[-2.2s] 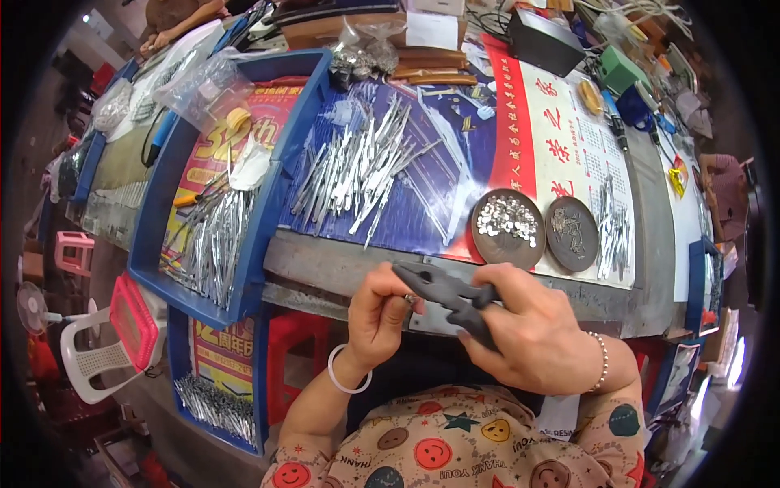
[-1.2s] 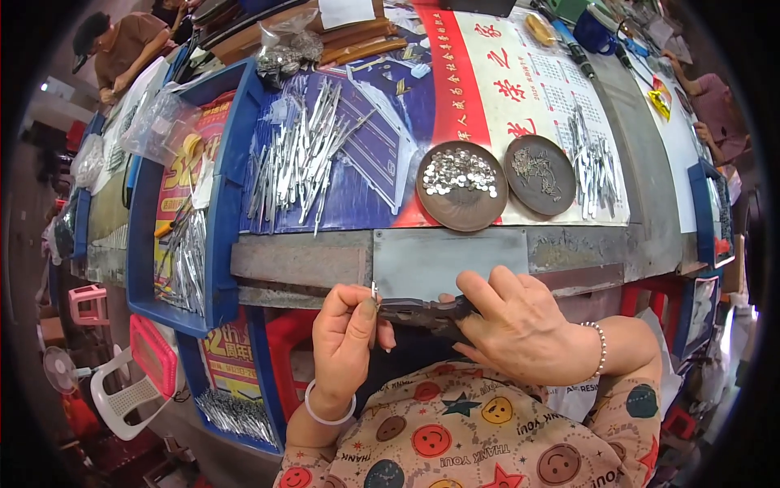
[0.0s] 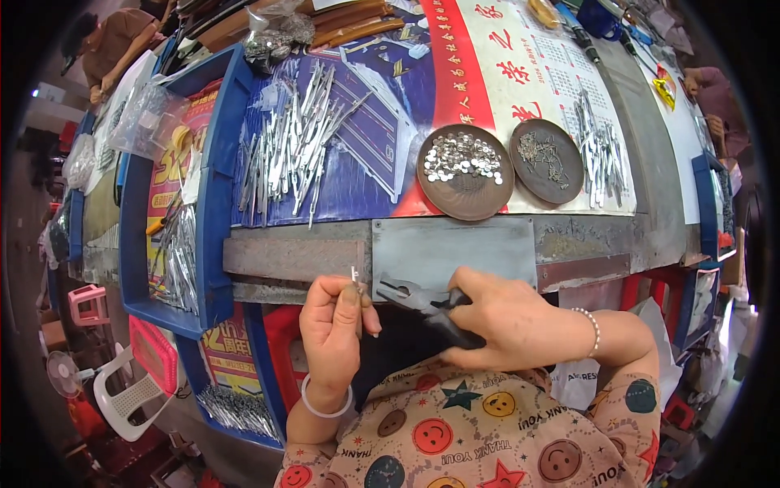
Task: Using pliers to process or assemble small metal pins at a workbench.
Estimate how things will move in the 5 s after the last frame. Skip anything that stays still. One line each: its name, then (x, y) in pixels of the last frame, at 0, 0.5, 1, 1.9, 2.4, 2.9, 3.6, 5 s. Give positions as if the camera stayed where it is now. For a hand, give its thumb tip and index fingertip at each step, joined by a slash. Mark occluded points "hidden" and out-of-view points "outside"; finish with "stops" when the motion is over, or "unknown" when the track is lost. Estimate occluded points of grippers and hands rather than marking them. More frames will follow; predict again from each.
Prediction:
dark combination pliers: (431, 306) (427, 308) (420, 322) (407, 363) (422, 361) (462, 343) (422, 348) (408, 274)
slim silver metal pin: (356, 283) (365, 293) (364, 292) (253, 433) hidden hidden hidden hidden
slim silver metal pin: hidden hidden hidden hidden hidden hidden (321, 75) (354, 270)
left hand: (351, 291)/(358, 293) (357, 298)/(364, 300) (355, 299)/(359, 303) (253, 426)/(251, 425) (256, 350)/(255, 355) (351, 110)/(342, 104) (328, 84)/(329, 94) (353, 272)/(351, 262)
right hand: (451, 363)/(454, 337) (470, 333)/(476, 327) (455, 349)/(470, 335) (434, 396)/(437, 376) (450, 393)/(450, 373) (480, 378)/(483, 361) (446, 380)/(448, 365) (426, 323)/(431, 295)

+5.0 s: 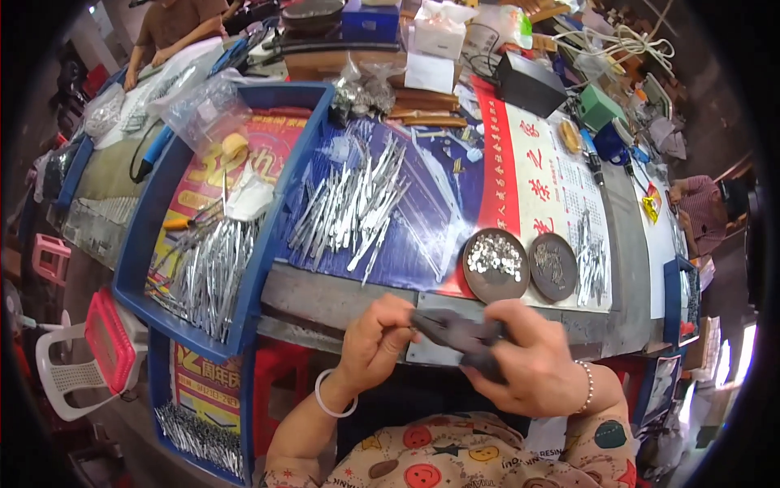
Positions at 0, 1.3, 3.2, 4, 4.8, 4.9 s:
dark combination pliers: (463, 335) (457, 359) (440, 400) (435, 415) (484, 376) (482, 359)
slim silver metal pin: (412, 327) (416, 338) (205, 441) hidden hidden hidden
slim silver metal pin: hidden hidden hidden hidden (401, 280) (406, 303)
left hand: (412, 328)/(410, 320) (410, 342)/(409, 347) (219, 431)/(219, 429) (340, 340)/(342, 330) (396, 294)/(397, 279) (399, 308)/(402, 293)
right hand: (470, 374)/(481, 352) (480, 392)/(493, 378) (466, 427)/(456, 415) (454, 449)/(455, 431) (485, 411)/(491, 396) (484, 398)/(492, 382)

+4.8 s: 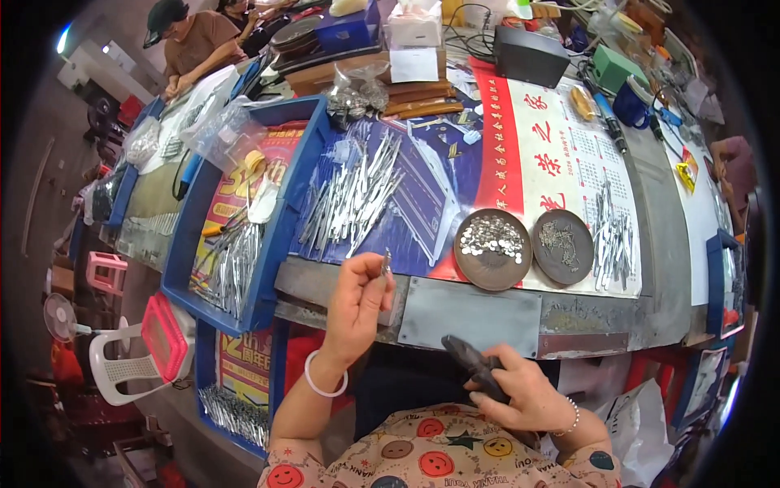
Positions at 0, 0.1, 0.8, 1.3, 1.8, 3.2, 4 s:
dark combination pliers: (477, 366) (470, 347) (420, 317) (451, 353) (453, 350) (442, 362) (429, 385)
slim silver metal pin: (385, 267) (391, 289) (381, 306) (395, 323) (410, 326) (401, 324) (254, 443)
left hand: (380, 280)/(381, 266) (383, 294)/(388, 280) (379, 306)/(383, 302) (386, 326)/(394, 327) (401, 329)/(406, 332) (394, 329)/(396, 333) (257, 435)/(257, 435)
right hand: (473, 403)/(483, 388) (468, 389)/(481, 373) (436, 364)/(459, 347) (467, 393)/(476, 367) (476, 385)/(479, 357) (453, 401)/(456, 381) (446, 414)/(456, 399)

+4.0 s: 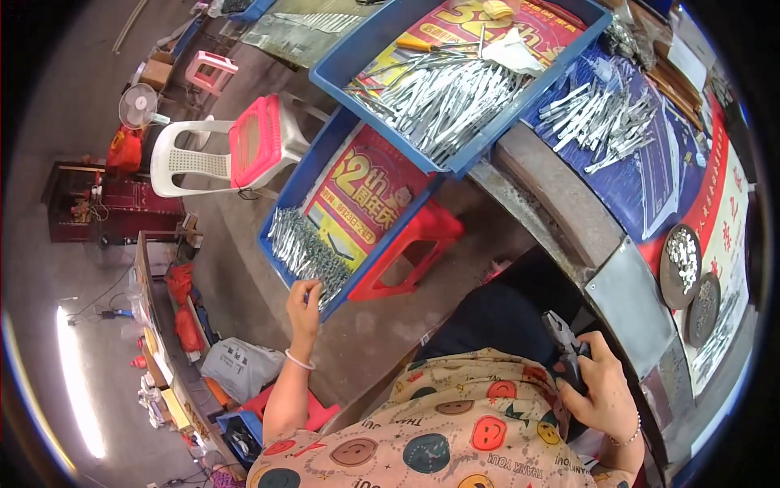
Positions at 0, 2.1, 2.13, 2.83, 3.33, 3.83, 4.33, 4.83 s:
dark combination pliers: (567, 348) (594, 368) (595, 366) (673, 366) (638, 321) (610, 328) stops
slim silver metal pin: hidden (630, 197) (627, 204) (625, 264) (612, 247) (610, 278) (611, 284) (602, 273)
left hand: (316, 285)/(316, 285) (628, 205)/(633, 178) (625, 213)/(631, 184) (618, 265)/(625, 258) (606, 247)/(609, 242) (605, 282)/(603, 283) (607, 282)/(603, 285) (598, 277)/(594, 280)
right hand: (563, 387)/(577, 377) (578, 402)/(582, 393) (578, 400)/(584, 391) (645, 365)/(670, 344) (621, 359)/(638, 353) (596, 380)/(618, 357) (596, 373)/(618, 361) (591, 375)/(610, 359)

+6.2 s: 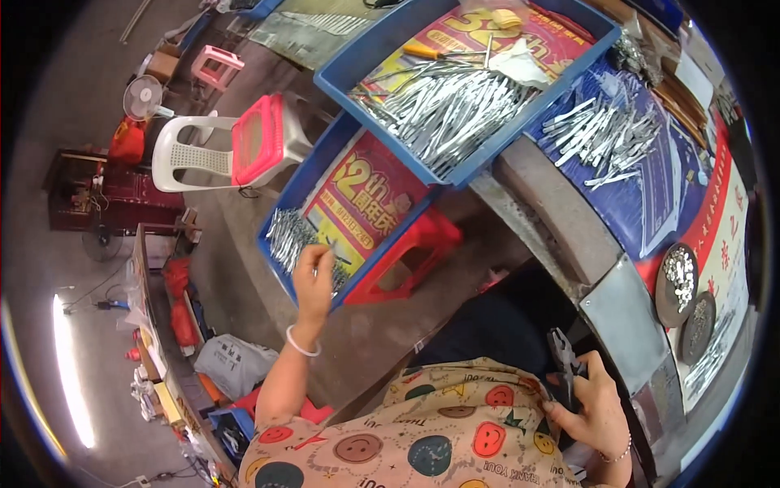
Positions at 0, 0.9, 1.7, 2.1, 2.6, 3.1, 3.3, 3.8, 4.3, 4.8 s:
dark combination pliers: (564, 366) (554, 379) (596, 370) (665, 391) (641, 339) (600, 354) (597, 356) (585, 363) (585, 350) (571, 364)
slim silver metal pin: hidden hidden (641, 250) (616, 284) (614, 268) (602, 301) (602, 309) (590, 308) (589, 308) (569, 318)
left hand: (331, 255)/(330, 254) (629, 192)/(632, 178) (632, 256)/(640, 238) (607, 286)/(615, 274) (606, 270)/(610, 262) (594, 304)/(596, 304) (596, 313)/(595, 312) (588, 305)/(584, 305) (583, 309)/(579, 310) (563, 315)/(565, 316)
right hand: (548, 412)/(562, 386) (542, 416)/(551, 403) (576, 407)/(589, 400) (633, 386)/(665, 361) (623, 378)/(644, 372) (581, 401)/(604, 387) (584, 402)/(606, 394) (565, 422)/(579, 404) (570, 394)/(592, 384) (556, 419)/(552, 397)

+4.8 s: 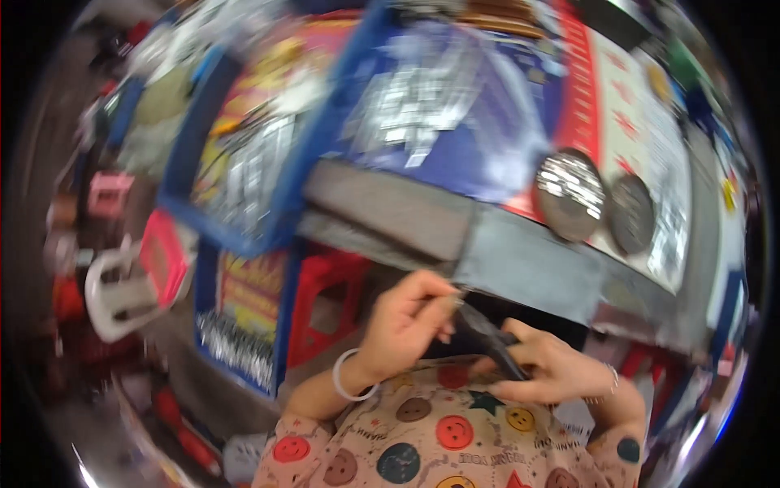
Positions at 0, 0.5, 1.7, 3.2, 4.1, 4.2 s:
dark combination pliers: (487, 338) (464, 344) (515, 346) (540, 273) (519, 308) (519, 307)
slim silver metal pin: (458, 298) (238, 359) hidden hidden hidden hidden
slim silver metal pin: hidden hidden (480, 112) (474, 244) (485, 268) (486, 268)
left hand: (450, 299)/(453, 297) (243, 354)/(243, 354) (478, 113)/(468, 106) (470, 249)/(476, 240) (476, 273)/(480, 276) (477, 273)/(480, 276)
right hand: (496, 397)/(485, 376) (478, 379)/(490, 362) (514, 382)/(517, 370) (532, 328)/(564, 311) (532, 356)/(552, 343) (533, 354)/(552, 342)

